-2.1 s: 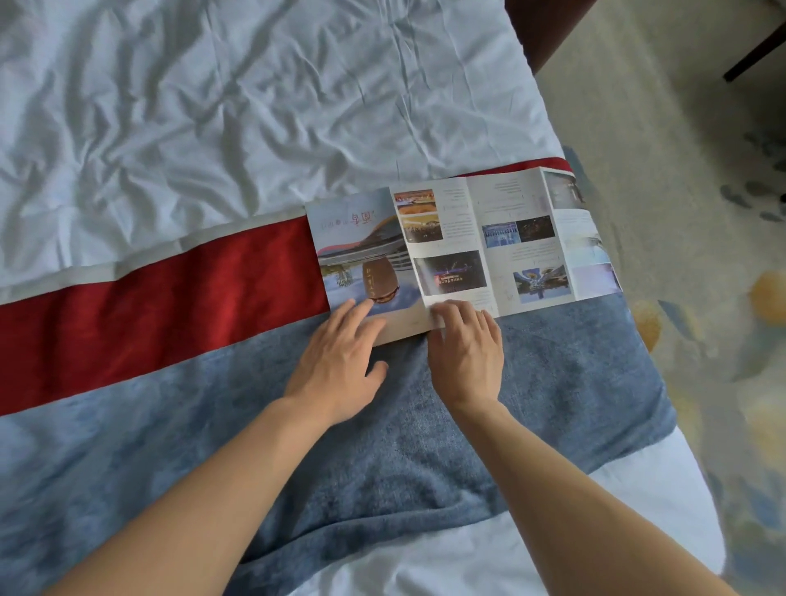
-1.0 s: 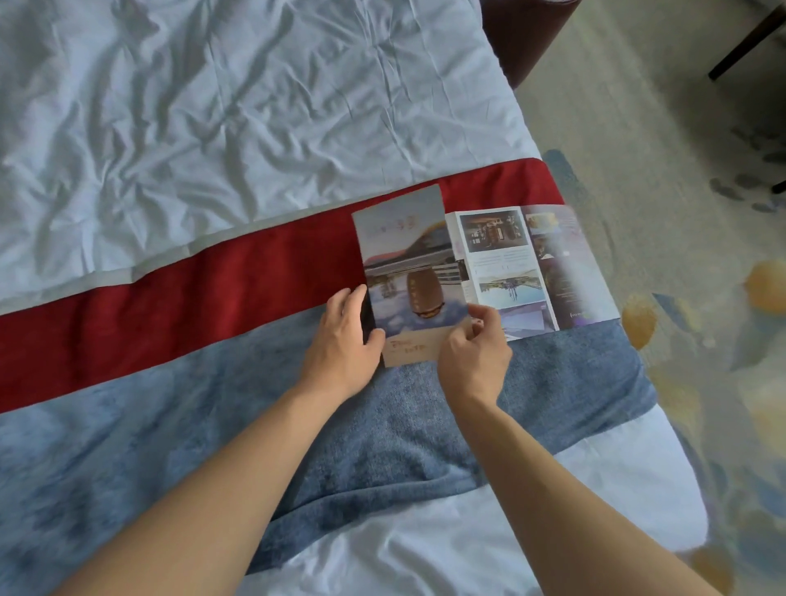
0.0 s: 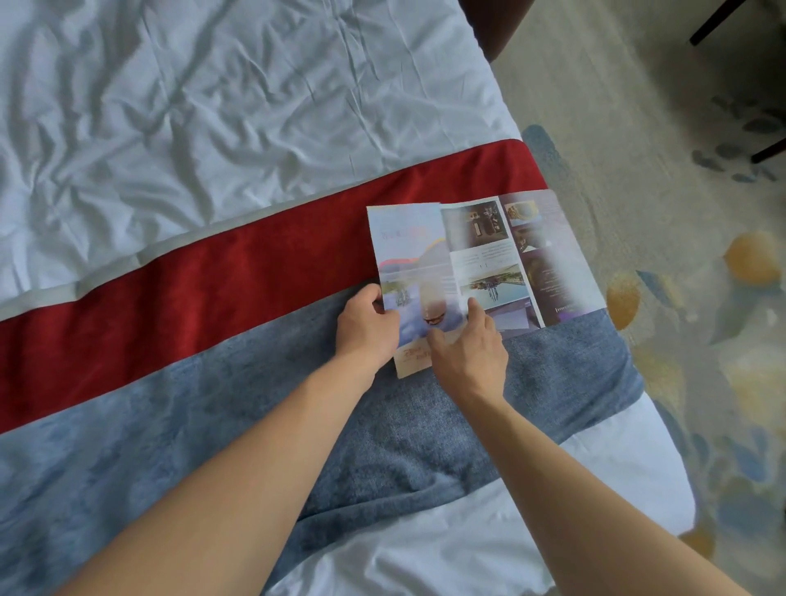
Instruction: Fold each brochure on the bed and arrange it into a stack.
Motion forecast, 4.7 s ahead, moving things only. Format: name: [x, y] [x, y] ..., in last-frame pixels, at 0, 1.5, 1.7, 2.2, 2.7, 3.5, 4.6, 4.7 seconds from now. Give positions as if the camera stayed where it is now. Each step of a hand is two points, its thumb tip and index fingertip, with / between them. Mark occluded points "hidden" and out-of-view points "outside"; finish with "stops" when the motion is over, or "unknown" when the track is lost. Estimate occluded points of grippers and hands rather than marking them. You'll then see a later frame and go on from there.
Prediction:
folding brochure with brown jar cover: [448, 280] [440, 268] [452, 265] [450, 291] [482, 311] [453, 272] [438, 320] [435, 316]
left hand: [383, 314]/[395, 308] [398, 311]/[368, 256] [419, 316]/[393, 263] [390, 311]/[366, 266] [422, 325]/[408, 279] [440, 335]/[421, 305] [438, 367]/[434, 335] [426, 344]/[439, 325]
right hand: [435, 324]/[473, 296] [438, 291]/[472, 284] [465, 310]/[460, 300] [456, 327]/[472, 282] [491, 356]/[549, 335] [440, 320]/[437, 305] [467, 349]/[450, 326] [462, 338]/[462, 304]

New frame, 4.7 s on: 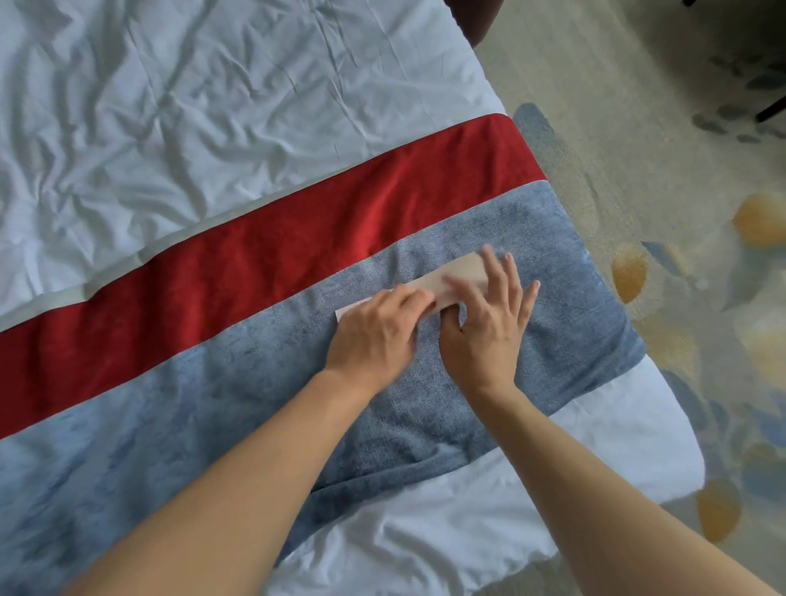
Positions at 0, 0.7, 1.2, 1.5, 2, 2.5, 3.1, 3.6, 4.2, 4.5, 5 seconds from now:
folding brochure with brown jar cover: [424, 289] [338, 284] [235, 337] [128, 404] outside outside outside outside outside outside outside
left hand: [417, 317]/[428, 296] [303, 304]/[271, 247] [218, 389]/[195, 330] [91, 470]/[64, 406] outside outside outside outside outside outside outside
right hand: [451, 308]/[450, 275] [363, 315]/[385, 258] [285, 380]/[253, 312] [168, 450]/[143, 386] outside outside outside outside outside outside outside

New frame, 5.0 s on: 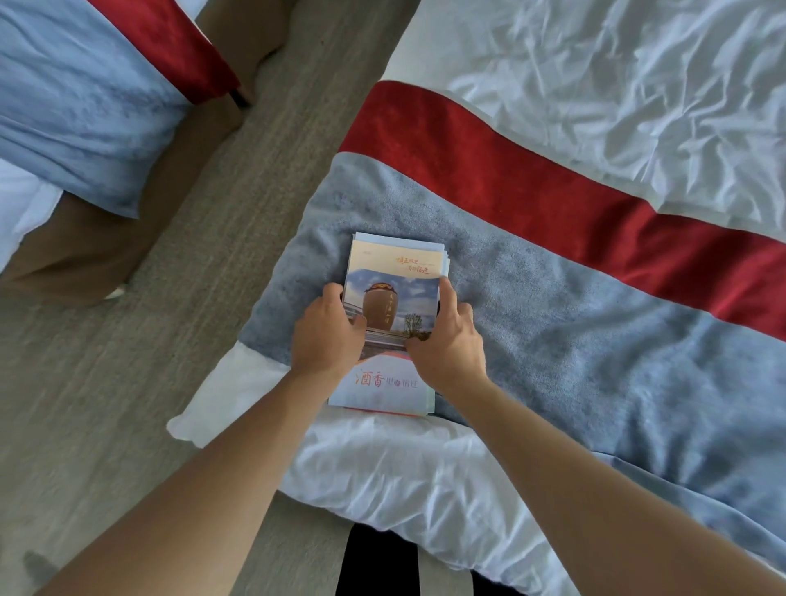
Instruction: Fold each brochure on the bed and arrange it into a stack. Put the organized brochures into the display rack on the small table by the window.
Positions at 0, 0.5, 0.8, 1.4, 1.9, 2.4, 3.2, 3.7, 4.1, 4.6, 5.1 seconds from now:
folding brochure with brown jar cover: [389, 324] [402, 319] [425, 312] [532, 99] hidden hidden hidden hidden hidden hidden hidden
stack of folded brochures: [389, 324] [402, 319] [425, 312] [535, 96] hidden hidden hidden hidden hidden hidden hidden
left hand: [356, 312]/[345, 301] [372, 304]/[365, 251] [392, 291]/[387, 243] [472, 72]/outside unknown
right hand: [417, 340]/[443, 277] [436, 333]/[450, 258] [459, 326]/[467, 255] [624, 120]/outside unknown

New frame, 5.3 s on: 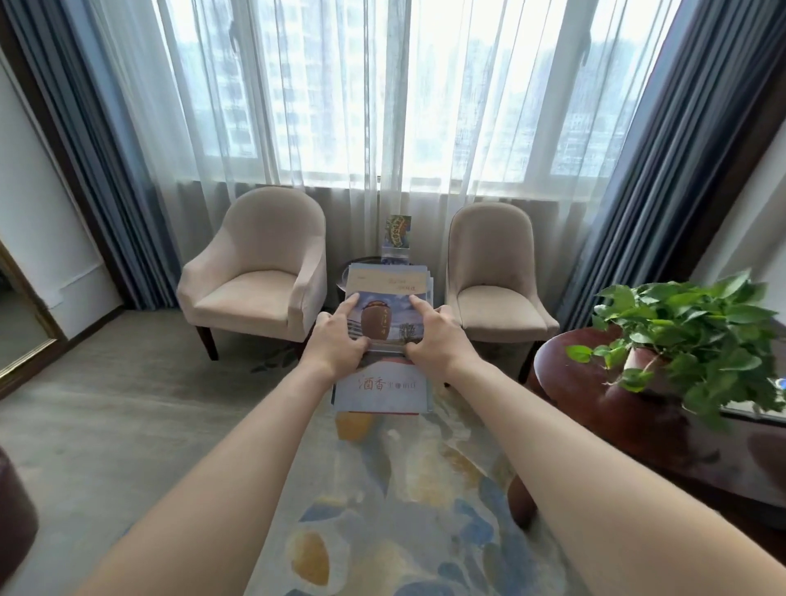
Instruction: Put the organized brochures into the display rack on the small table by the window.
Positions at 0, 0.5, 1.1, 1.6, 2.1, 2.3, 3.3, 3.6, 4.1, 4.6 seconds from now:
folding brochure with brown jar cover: [384, 339] [390, 271] [392, 221] [381, 203] [382, 195] [383, 196] [385, 253] [385, 270] stops
stack of folded brochures: [384, 339] [390, 271] [392, 221] [381, 203] [382, 195] [383, 196] [385, 253] [385, 270] stops
left hand: [368, 331]/[353, 287] [377, 269]/[367, 238] [383, 218]/[374, 197] [373, 200]/[368, 183] [375, 193]/[371, 179] [376, 195]/[371, 182] [379, 253]/[378, 245] [379, 270]/[378, 264] stops
right hand: [406, 338]/[415, 290] [405, 271]/[412, 239] [403, 222]/[407, 198] [389, 201]/[395, 183] [389, 194]/[394, 179] [390, 195]/[393, 182] [390, 254]/[393, 247] [390, 272]/[393, 266] [392, 277]/[394, 271] [391, 274]/[398, 271]

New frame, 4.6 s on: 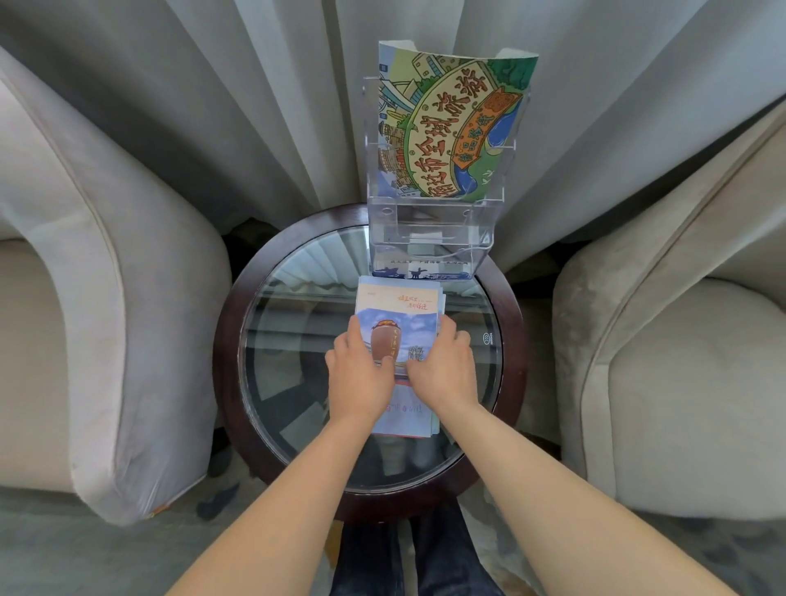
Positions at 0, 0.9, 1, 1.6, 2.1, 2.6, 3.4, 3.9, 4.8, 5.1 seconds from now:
folding brochure with brown jar cover: [398, 356] [394, 327] [395, 316] [396, 321] [395, 313] [395, 308] [437, 178] [447, 77] [445, 168] [444, 177]
stack of folded brochures: [398, 356] [396, 325] [398, 313] [399, 312] [396, 304] [396, 299] [439, 165] [450, 61] [446, 159] [446, 168]
left hand: [384, 356]/[362, 323] [356, 315]/[355, 301] [356, 303]/[354, 289] [353, 318]/[358, 302] [349, 308]/[354, 292] [350, 300]/[354, 281] [376, 159]/[372, 142] [386, 59]/[381, 32] [395, 157]/[396, 139] [398, 166]/[396, 149]
right hand: [416, 361]/[440, 322] [424, 316]/[443, 293] [427, 302]/[448, 279] [436, 313]/[448, 299] [433, 298]/[444, 288] [434, 292]/[442, 277] [491, 156]/[501, 133] [515, 58]/[530, 33] [490, 156]/[495, 138] [487, 160]/[494, 141]

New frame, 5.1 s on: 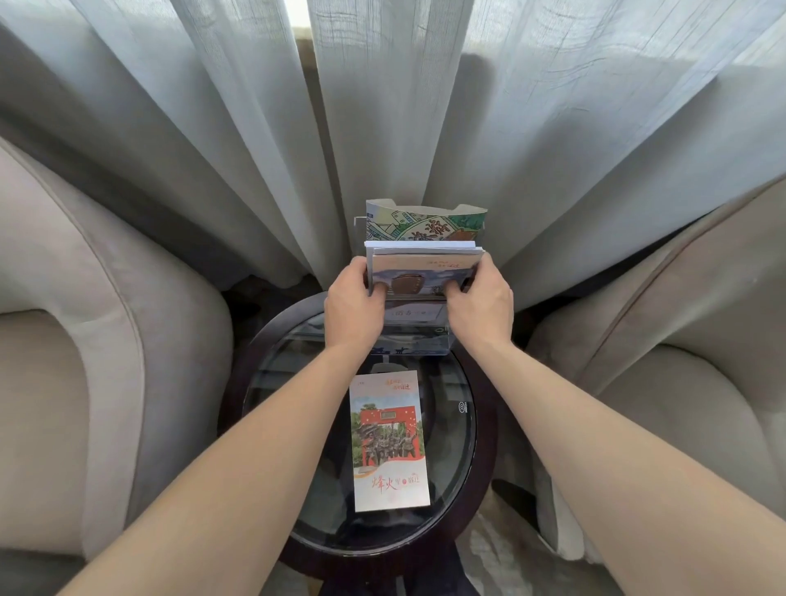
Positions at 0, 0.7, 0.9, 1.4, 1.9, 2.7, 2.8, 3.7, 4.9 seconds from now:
folding brochure with brown jar cover: [419, 288] [421, 276] [423, 274] [425, 262] [384, 291] stops
stack of folded brochures: [420, 281] [422, 267] [423, 267] [427, 255] [385, 282] stops
brochure with red gate cover: [388, 439] [388, 439] [388, 439] [388, 439] [388, 439] [388, 439] [388, 439] [387, 435] [387, 387]
clear acrylic display rack: [413, 326] [413, 326] [413, 326] [413, 326] [423, 301] [393, 318] [388, 317] [382, 313] [382, 313]
left hand: [382, 277]/[380, 265] [395, 283]/[368, 252] [392, 280]/[368, 250] [409, 287]/[385, 254] [400, 324]/[407, 297] [358, 327]/[363, 315] [353, 326]/[358, 315] [359, 412]/[334, 383] [349, 372]/[357, 372]
right hand: [452, 276]/[457, 262] [459, 275]/[474, 247] [458, 274]/[470, 246] [444, 280]/[465, 249] [410, 358]/[421, 321] [379, 375]/[378, 354] [372, 376]/[372, 355] [411, 409]/[417, 386] [423, 364]/[428, 362]

